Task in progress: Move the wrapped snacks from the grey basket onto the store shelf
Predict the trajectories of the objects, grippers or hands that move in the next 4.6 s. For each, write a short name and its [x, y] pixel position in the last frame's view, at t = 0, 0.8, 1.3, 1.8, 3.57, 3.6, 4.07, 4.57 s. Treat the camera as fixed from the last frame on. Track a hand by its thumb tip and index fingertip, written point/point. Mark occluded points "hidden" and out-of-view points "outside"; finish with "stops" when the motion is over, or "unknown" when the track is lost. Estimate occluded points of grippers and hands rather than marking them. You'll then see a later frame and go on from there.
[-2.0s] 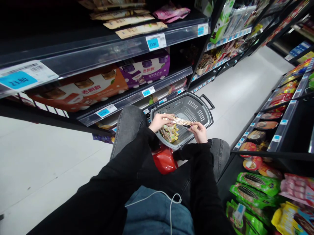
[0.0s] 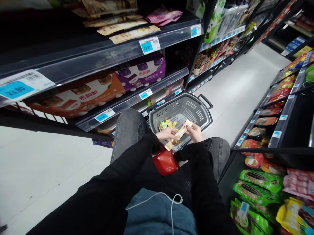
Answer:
beige stick sachet: [179, 135] [182, 135] [188, 131] [181, 131] [180, 125] [179, 125] [170, 138] hidden
left hand: [181, 140]/[178, 137] [180, 143]/[178, 140] [180, 140]/[178, 139] [181, 128]/[184, 137] unknown
right hand: [187, 125]/[186, 124] [191, 124]/[192, 124] [199, 123]/[199, 123] [192, 122]/[192, 121] [192, 124]/[191, 126] [188, 125]/[188, 127] [173, 140]/[169, 141] [171, 144]/[171, 144]

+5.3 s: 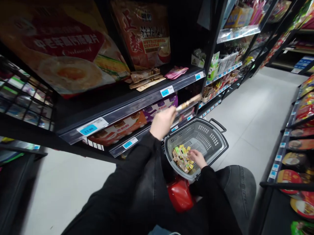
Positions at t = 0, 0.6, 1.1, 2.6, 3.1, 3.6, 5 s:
beige stick sachet: [185, 105] [192, 152] [195, 152] [193, 151] [190, 169] [198, 168] [192, 155]
left hand: [176, 113]/[174, 112] [191, 155]/[192, 151] [190, 153]/[193, 151] [193, 154]/[192, 152] [198, 155]/[193, 154] [197, 178]/[203, 163] [188, 159]/[188, 154]

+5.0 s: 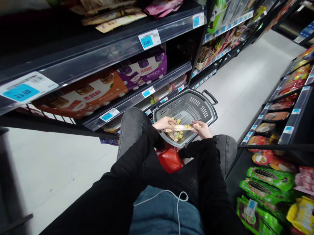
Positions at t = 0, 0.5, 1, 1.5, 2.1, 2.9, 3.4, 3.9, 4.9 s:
beige stick sachet: [181, 127] [173, 125] [171, 123] [179, 118] [188, 122] [191, 126] [195, 125] [188, 125] [186, 124]
left hand: [176, 131]/[177, 126] [174, 113]/[170, 114] [173, 112]/[171, 112] [181, 124]/[178, 123] [185, 128]/[186, 122] [181, 136]/[185, 131] [184, 130]/[186, 128] [187, 130]/[183, 132] [179, 126]/[177, 123]
right hand: [191, 125]/[193, 123] [173, 138]/[178, 137] unknown

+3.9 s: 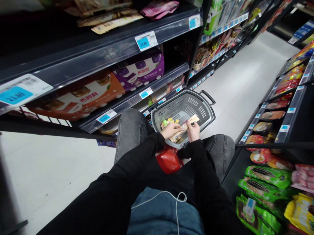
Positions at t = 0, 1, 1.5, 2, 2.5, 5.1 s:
beige stick sachet: [186, 125] [184, 124] [176, 121] [176, 125] [174, 124] hidden
left hand: [185, 131]/[182, 133] [177, 127]/[175, 123] [170, 112]/[170, 112] [179, 124]/[180, 121] [171, 113]/[171, 116] [93, 15]/[92, 13]
right hand: [188, 120]/[189, 122] [192, 123]/[193, 123] [182, 132]/[184, 132] [173, 130]/[174, 126] [172, 130]/[172, 131] [193, 144]/[188, 146]

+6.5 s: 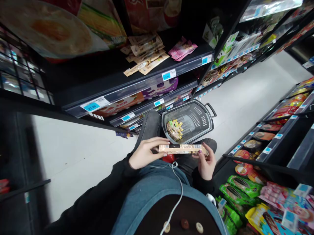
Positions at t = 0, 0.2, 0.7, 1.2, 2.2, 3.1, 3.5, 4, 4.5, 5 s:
beige stick sachet: [183, 149] [183, 147] [186, 149] [185, 147] [170, 132] [194, 139] [199, 141] [199, 140] [198, 143] [196, 138]
left hand: [166, 153]/[170, 145] [167, 150]/[169, 141] [171, 138]/[170, 138] [179, 141]/[175, 128] [166, 109]/[170, 113] [191, 153]/[192, 150] [186, 157]/[190, 147] [189, 153]/[187, 147] [187, 148]/[194, 153] [185, 144]/[185, 137]
right hand: [200, 151]/[203, 144] [199, 153]/[202, 150] [206, 158]/[206, 158] [203, 154]/[206, 150] [172, 149]/[171, 148] [207, 131]/[207, 132] [218, 134]/[217, 132] [216, 136]/[212, 127] [212, 135]/[211, 128] [208, 140]/[213, 128]

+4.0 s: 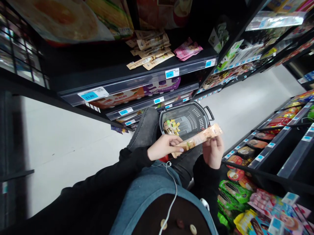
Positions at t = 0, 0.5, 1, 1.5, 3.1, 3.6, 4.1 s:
beige stick sachet: [197, 140] [196, 143] [194, 138] [192, 141] [172, 135] hidden hidden
beige stick sachet: [143, 61] [143, 61] [143, 61] [143, 61] [143, 57] [149, 51] [190, 142]
left hand: [185, 152]/[183, 147] [185, 147]/[190, 153] [182, 143]/[183, 136] [181, 145]/[182, 139] [141, 62]/[137, 56] [142, 64]/[140, 56] [173, 131]/[179, 130]
right hand: [214, 138]/[211, 128] [210, 136]/[210, 129] [206, 141]/[212, 130] [206, 136]/[210, 131] [177, 137]/[178, 138] [181, 145]/[180, 144] [211, 139]/[190, 133]

